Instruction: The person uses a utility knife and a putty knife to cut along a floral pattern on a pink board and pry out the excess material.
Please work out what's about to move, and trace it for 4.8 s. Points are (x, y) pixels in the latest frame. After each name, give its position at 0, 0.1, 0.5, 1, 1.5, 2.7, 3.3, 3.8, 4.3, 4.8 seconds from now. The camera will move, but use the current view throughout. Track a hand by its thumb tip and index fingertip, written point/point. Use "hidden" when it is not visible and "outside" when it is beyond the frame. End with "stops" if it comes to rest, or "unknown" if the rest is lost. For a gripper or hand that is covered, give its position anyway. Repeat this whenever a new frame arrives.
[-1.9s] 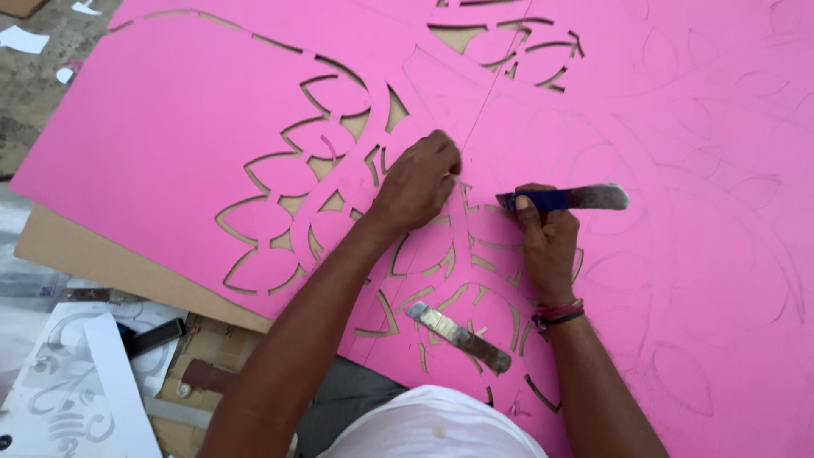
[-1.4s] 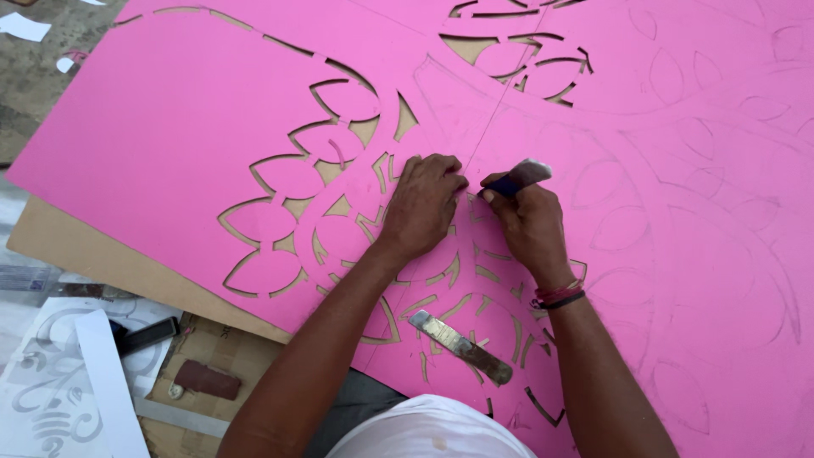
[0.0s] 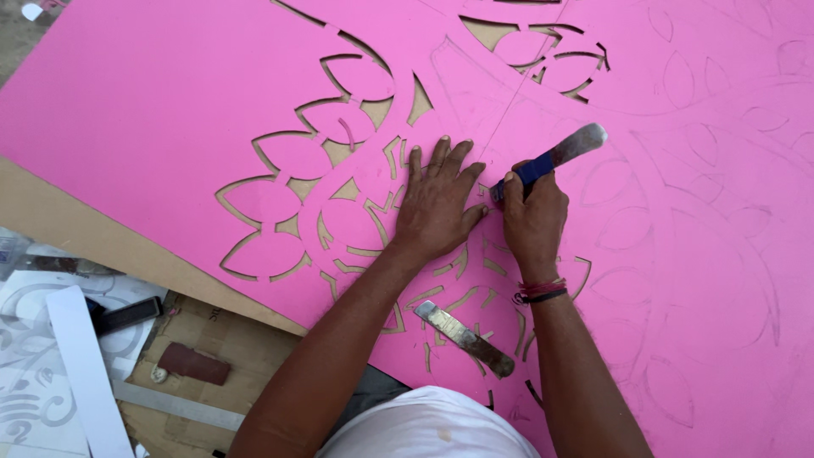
cutting knife with blue taped grip: (548, 162) (544, 160) (558, 168) (609, 190) (602, 213) (580, 181) (559, 158) (547, 145) (542, 139) (535, 162)
left hand: (483, 213)/(479, 164) (482, 213)/(480, 164) (484, 213)/(479, 165) (481, 209)/(475, 161) (477, 231)/(466, 217) (491, 218)/(471, 152) (496, 225)/(472, 151) stops
right hand: (512, 173)/(519, 172) (508, 173)/(515, 171) (519, 175)/(520, 174) (564, 186)/(559, 182) (562, 209)/(559, 205) (541, 182)/(538, 183) (525, 164)/(523, 167) (518, 157)/(521, 155) (513, 156)/(517, 160) (507, 171)/(517, 167)

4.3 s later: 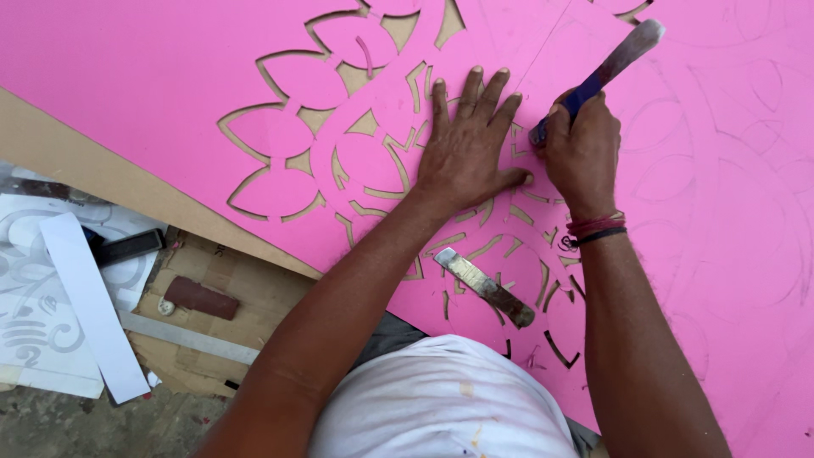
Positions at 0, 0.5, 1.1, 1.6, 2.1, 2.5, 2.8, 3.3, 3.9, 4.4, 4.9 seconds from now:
cutting knife with blue taped grip: (595, 83) (581, 110) (597, 107) (581, 108) (546, 85) (549, 88) (556, 92) (568, 103) (609, 98) (577, 96) (546, 87)
right hand: (559, 102)/(561, 106) (548, 119)/(559, 116) (558, 119)/(549, 114) (547, 124)/(539, 115) (538, 120)/(536, 115) (543, 122)/(552, 127) (550, 124)/(562, 131) (565, 129)/(571, 135) (569, 123)/(559, 114) (546, 121)/(535, 113) (541, 119)/(535, 118)

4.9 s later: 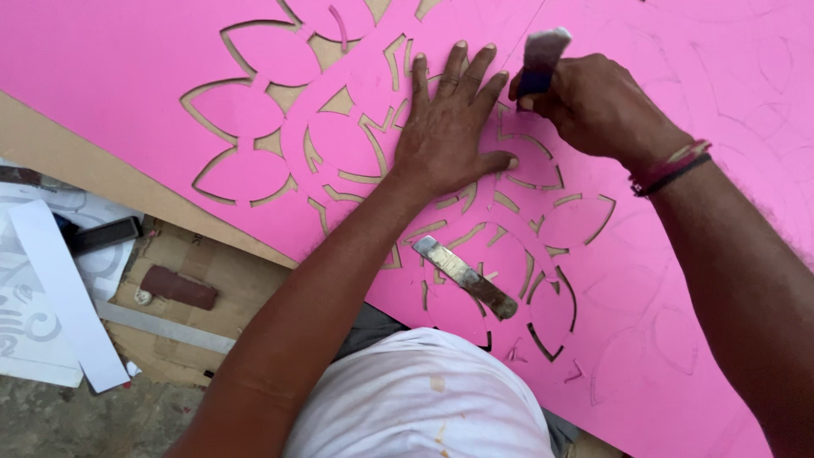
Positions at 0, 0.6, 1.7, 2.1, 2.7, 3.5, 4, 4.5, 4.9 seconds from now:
cutting knife with blue taped grip: (538, 70) (550, 77) (636, 75) (620, 73) (593, 51) (599, 65) (635, 85) (621, 71) (597, 62)
right hand: (532, 105)/(526, 103) (541, 109)/(545, 112) (584, 90)/(582, 87) (573, 88)/(571, 85) (561, 83)/(563, 76) (562, 95)/(561, 98) (581, 101)/(577, 99) (574, 89)/(571, 88) (566, 84)/(568, 80)

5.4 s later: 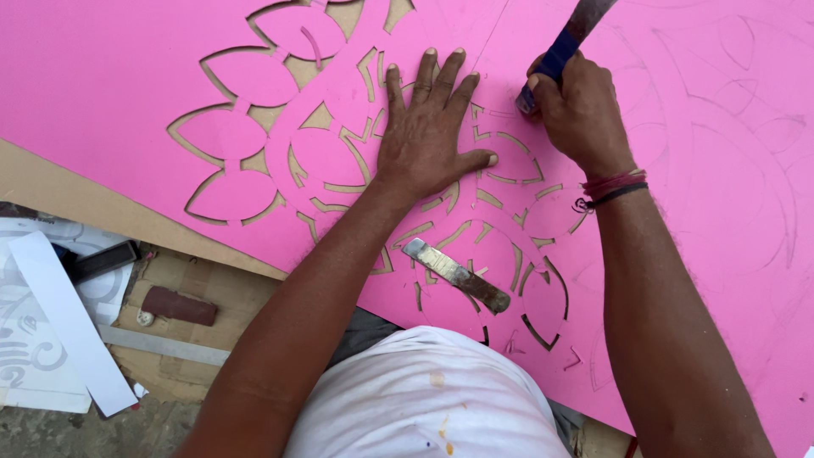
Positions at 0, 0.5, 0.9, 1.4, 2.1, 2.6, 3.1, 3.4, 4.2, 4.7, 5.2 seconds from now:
cutting knife with blue taped grip: (565, 47) (573, 54) (576, 59) (600, 51) (563, 44) (565, 54) (609, 58) (603, 61) (598, 49) (596, 45) (609, 62)
right hand: (533, 75)/(537, 87) (539, 85)/(536, 93) (540, 92)/(539, 100) (554, 74)/(549, 74) (535, 70)/(538, 71) (537, 87)/(539, 94) (560, 75)/(556, 73) (553, 74)/(554, 71) (548, 72)/(553, 66) (546, 69)/(550, 67) (551, 77)/(551, 76)

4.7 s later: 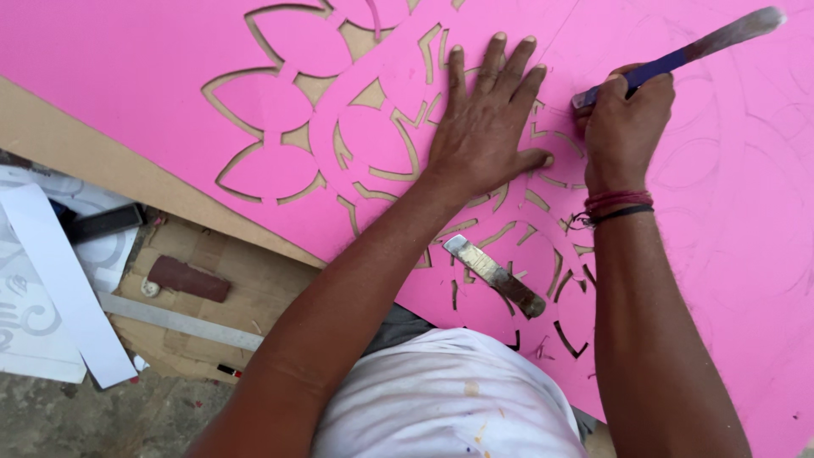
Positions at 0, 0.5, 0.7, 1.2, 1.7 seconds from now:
cutting knife with blue taped grip: (677, 59) (690, 80) (664, 92) (654, 80) (627, 51)
right hand: (616, 75)/(620, 74) (625, 85)/(623, 83) (604, 102)/(600, 98) (595, 90)/(593, 89) (590, 78)/(592, 81)

